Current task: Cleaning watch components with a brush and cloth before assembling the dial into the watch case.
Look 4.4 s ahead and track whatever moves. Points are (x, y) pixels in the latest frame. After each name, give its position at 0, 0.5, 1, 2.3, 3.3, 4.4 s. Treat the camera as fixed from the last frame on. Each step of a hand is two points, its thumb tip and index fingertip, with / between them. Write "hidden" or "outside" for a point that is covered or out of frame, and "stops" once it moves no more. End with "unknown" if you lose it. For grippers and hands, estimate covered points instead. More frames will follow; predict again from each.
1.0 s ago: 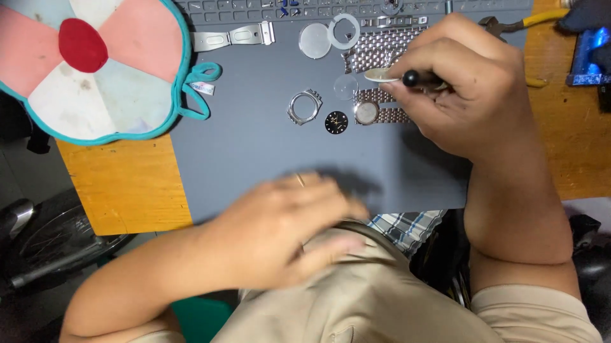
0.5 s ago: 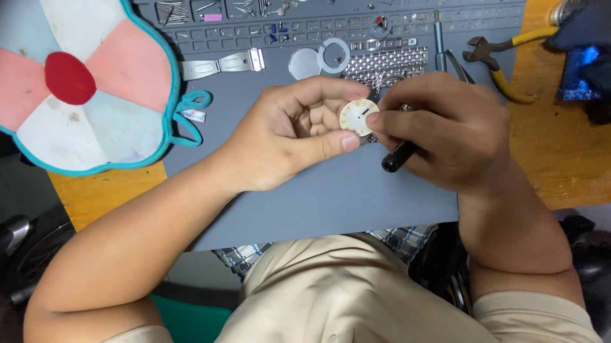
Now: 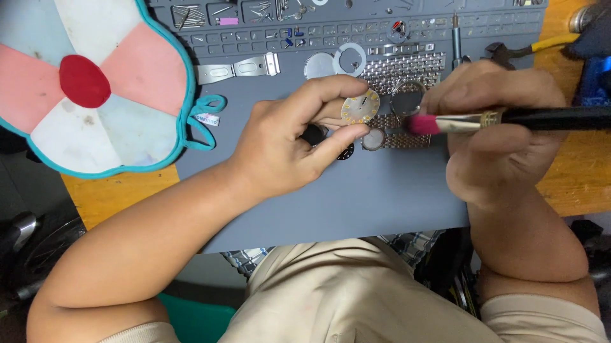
round white watch dial: (360, 107) (359, 106) (349, 107) (364, 128) (380, 160) (380, 163)
black-handled brush with pink bristles: (516, 120) (414, 151) (430, 149) (483, 151) (454, 191) (424, 204)
left hand: (361, 133)/(359, 90) (355, 135)/(355, 90) (349, 131)/(351, 84) (365, 151)/(371, 103) (372, 180)/(386, 160) (370, 177)/(377, 161)
right hand: (478, 124)/(446, 100) (377, 136)/(391, 120) (387, 128)/(391, 119) (435, 135)/(425, 127) (403, 157)/(404, 165) (386, 177)/(398, 173)

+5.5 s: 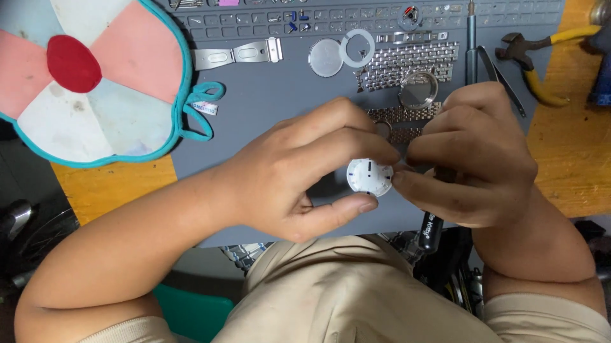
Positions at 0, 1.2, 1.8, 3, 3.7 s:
round white watch dial: (369, 175) (371, 162) (368, 160) (387, 162) (380, 153)
black-handled brush with pink bristles: (436, 210) (436, 201) (449, 193) (449, 175) (449, 163)
left hand: (370, 195)/(394, 154) (369, 185)/(386, 155) (376, 175)/(373, 152) (381, 183)/(387, 142) (381, 170)/(393, 135)
right hand: (401, 170)/(399, 177) (404, 162)/(394, 167) (389, 176)/(407, 153) (398, 147)/(409, 140) (388, 145)/(395, 129)

